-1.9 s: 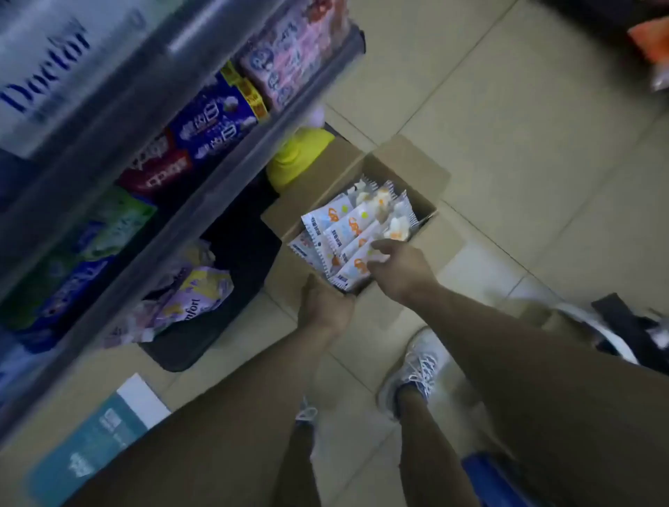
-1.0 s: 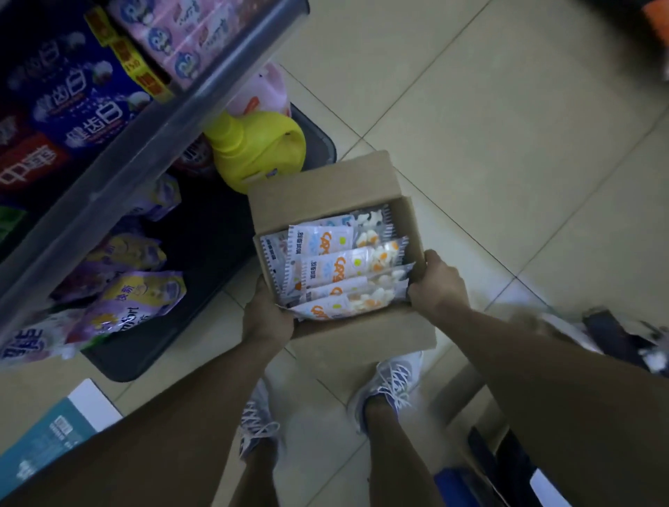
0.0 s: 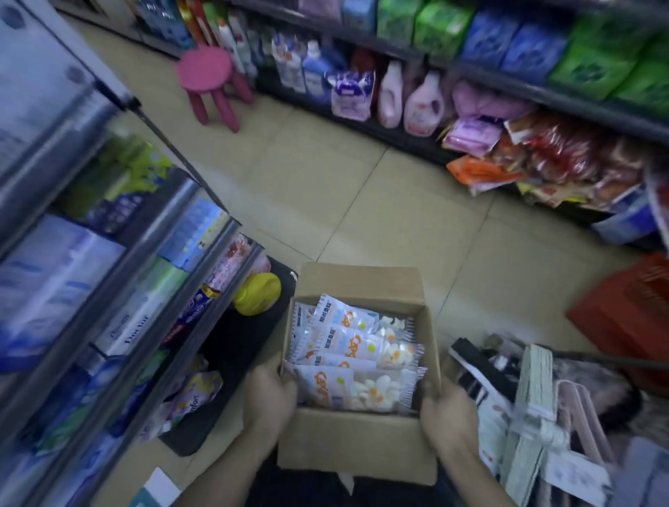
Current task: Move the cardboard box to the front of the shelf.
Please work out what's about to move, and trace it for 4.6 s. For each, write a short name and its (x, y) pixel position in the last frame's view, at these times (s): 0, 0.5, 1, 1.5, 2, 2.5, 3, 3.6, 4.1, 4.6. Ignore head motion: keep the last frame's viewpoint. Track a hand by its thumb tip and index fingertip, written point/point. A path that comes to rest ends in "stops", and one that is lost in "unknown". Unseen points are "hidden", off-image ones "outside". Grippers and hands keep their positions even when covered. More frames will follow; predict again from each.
open cardboard box: (359, 371) (388, 204) (352, 61) (296, 7) (215, 0) outside outside (32, 16) (43, 45) (95, 83)
left hand: (286, 372)/(297, 365) (306, 216)/(316, 218) (289, 86)/(303, 81) (257, 30)/(267, 42) (183, 37)/(190, 39) (119, 8)/(124, 10) (81, 7)/(79, 11) (41, 42)/(39, 45) (66, 46)/(61, 51) (121, 87)/(125, 92)
right hand: (428, 386)/(423, 393) (466, 205)/(468, 219) (418, 44)/(415, 55) outside outside outside outside outside (19, 21)/(26, 23) (72, 63)/(72, 63)

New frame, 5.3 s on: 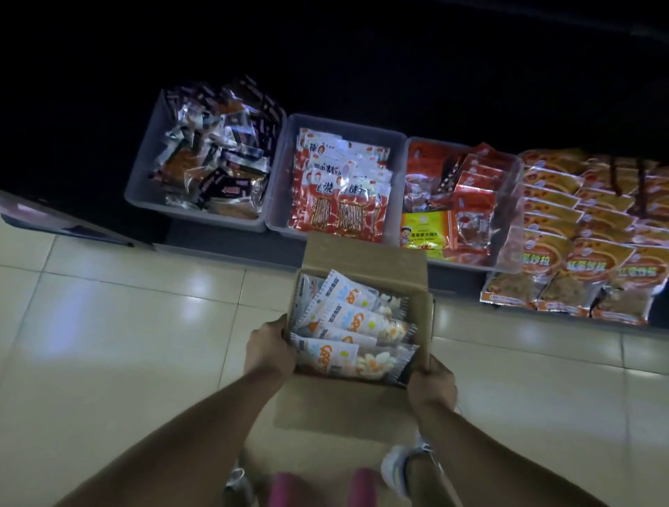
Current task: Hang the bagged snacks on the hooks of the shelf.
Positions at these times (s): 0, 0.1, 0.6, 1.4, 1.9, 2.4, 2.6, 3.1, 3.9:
fried-egg gummy bag: (350, 359) (350, 359) (350, 359) (327, 357) (320, 363) (329, 341) (360, 311) (332, 297) (303, 469)
fried-egg gummy bag: hidden hidden hidden hidden hidden (358, 373) (379, 375) (331, 336) (232, 268)
fried-egg gummy bag: hidden hidden hidden hidden hidden hidden hidden (327, 348) (183, 247)
fried-egg gummy bag: hidden hidden hidden hidden hidden hidden hidden (286, 277) (128, 256)
left hand: (282, 344)/(296, 331) (285, 342)/(295, 329) (281, 351)/(286, 334) (300, 392)/(269, 333) (308, 389)/(267, 335) (327, 372)/(270, 319) (346, 369)/(317, 300) (320, 303)/(318, 274) (272, 320)/(257, 258)
right hand: (419, 376)/(410, 364) (413, 373)/(404, 362) (402, 379)/(428, 328) (349, 369)/(361, 305) (340, 379)/(341, 305) (359, 360)/(366, 320) (369, 341)/(382, 294) (340, 296)/(331, 281) (347, 302)/(344, 249)

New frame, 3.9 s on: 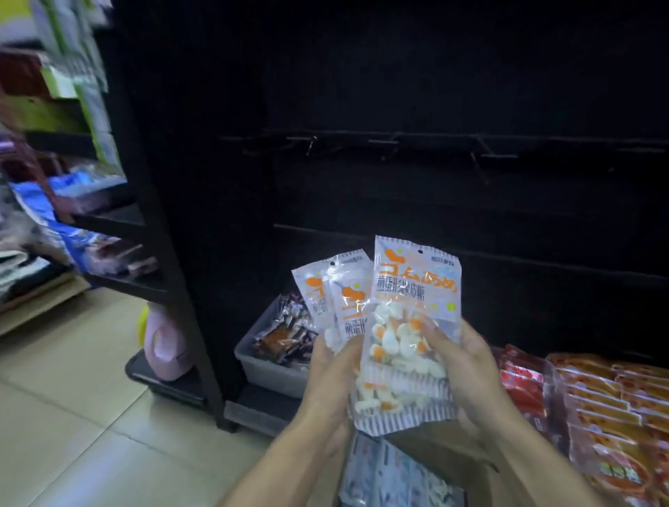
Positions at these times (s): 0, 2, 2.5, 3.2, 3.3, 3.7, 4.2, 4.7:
fried-egg gummy bag: (413, 319) hidden (224, 166) stops
fried-egg gummy bag: (358, 314) hidden (259, 294) (291, 257) (298, 233) (275, 211) (248, 195) (250, 196)
fried-egg gummy bag: (340, 298) hidden (250, 279) (261, 296) (268, 301) (257, 303) (250, 302) (256, 303)
fried-egg gummy bag: (316, 298) hidden (227, 270) (225, 273) (234, 272) (221, 278) (211, 275) (212, 274)

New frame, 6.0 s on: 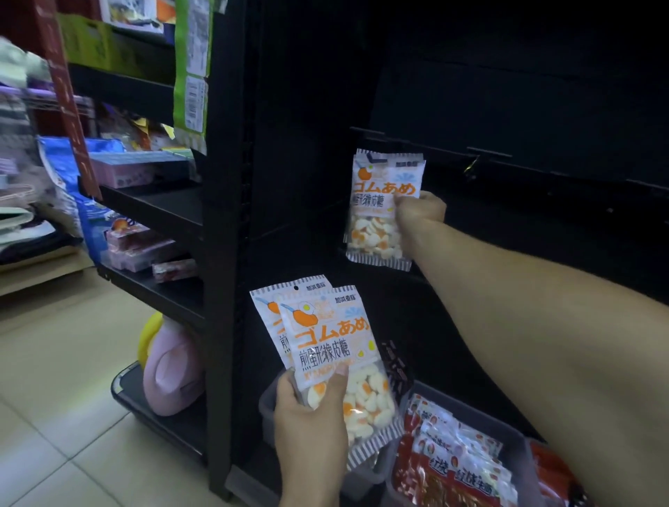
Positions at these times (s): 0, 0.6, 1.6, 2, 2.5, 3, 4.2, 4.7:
fried-egg gummy bag: (341, 374) (336, 379) (368, 217) (358, 218) (372, 216) (382, 206) (395, 151) (395, 151)
fried-egg gummy bag: (280, 319) (272, 341) (331, 361) (331, 362) (322, 359) (315, 351) (358, 228) (359, 221)
left hand: (344, 363)/(328, 362) (333, 356)/(320, 360) (321, 355)/(326, 364) (322, 361)/(325, 367) (311, 359)/(316, 360) (304, 351)/(311, 351) (360, 325)/(311, 274) (359, 311)/(314, 259)
right hand: (395, 196)/(397, 195) (364, 295)/(354, 318) (378, 195)/(389, 200) (371, 197)/(381, 203) (377, 205)/(384, 208) (377, 226)/(387, 226) (390, 172)/(396, 182) (388, 167)/(395, 176)

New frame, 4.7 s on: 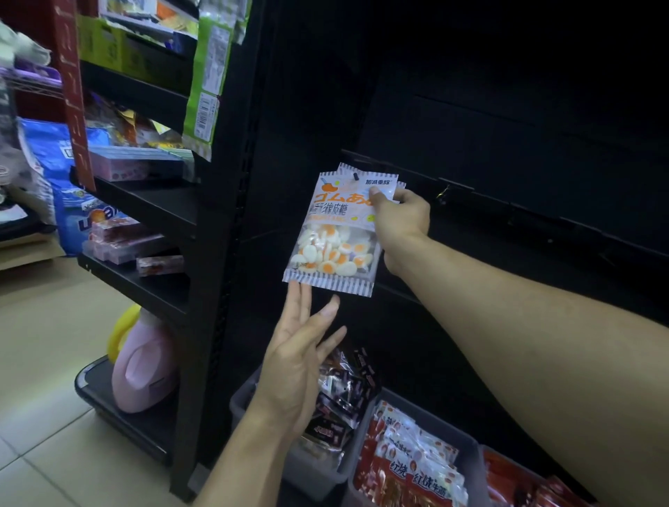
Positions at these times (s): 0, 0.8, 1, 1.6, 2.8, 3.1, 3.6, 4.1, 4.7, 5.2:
fried-egg gummy bag: (341, 232) (354, 222) (356, 223) (379, 256) stops
left hand: (336, 310)/(298, 263) (338, 247)/(335, 248) (335, 258)/(325, 257) outside outside outside outside outside outside outside
right hand: (370, 187)/(375, 195) (373, 198)/(379, 205) (369, 215)/(379, 220) outside outside outside outside outside outside outside

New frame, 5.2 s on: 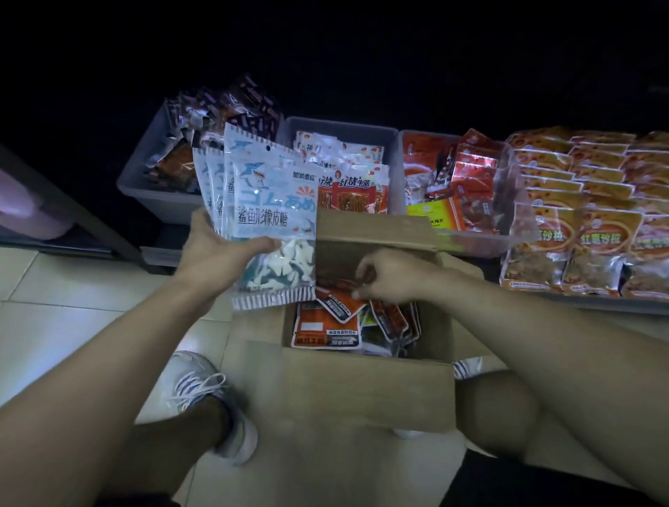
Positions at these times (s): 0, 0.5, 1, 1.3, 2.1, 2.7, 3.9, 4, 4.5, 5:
bunch of blue shark gummy bags: (267, 217) (272, 219) (288, 231) (296, 235) (273, 194) (295, 205) (292, 146) (290, 146) (288, 128) outside
purple gummy bear bag: hidden hidden hidden hidden (336, 284) (388, 185) (370, 172) (367, 176) (374, 155) outside
purple gummy bear bag: hidden hidden hidden hidden (346, 313) (344, 269) (366, 278) (365, 282) (358, 261) (287, 153)
left hand: (276, 244)/(226, 215) (282, 247)/(228, 212) (295, 263)/(243, 220) (302, 268)/(250, 220) (282, 235)/(224, 192) (331, 257)/(297, 218) (313, 157)/(291, 167) (313, 155)/(292, 164) (348, 161)/(282, 134) (242, 38)/(177, 48)
right hand: (352, 298)/(357, 281) (343, 341)/(334, 296) (399, 342)/(376, 334) (379, 347)/(352, 341) (361, 278)/(353, 274) (423, 161)/(408, 166) (403, 146)/(389, 165) (400, 151)/(386, 161) (400, 137)/(386, 150) outside

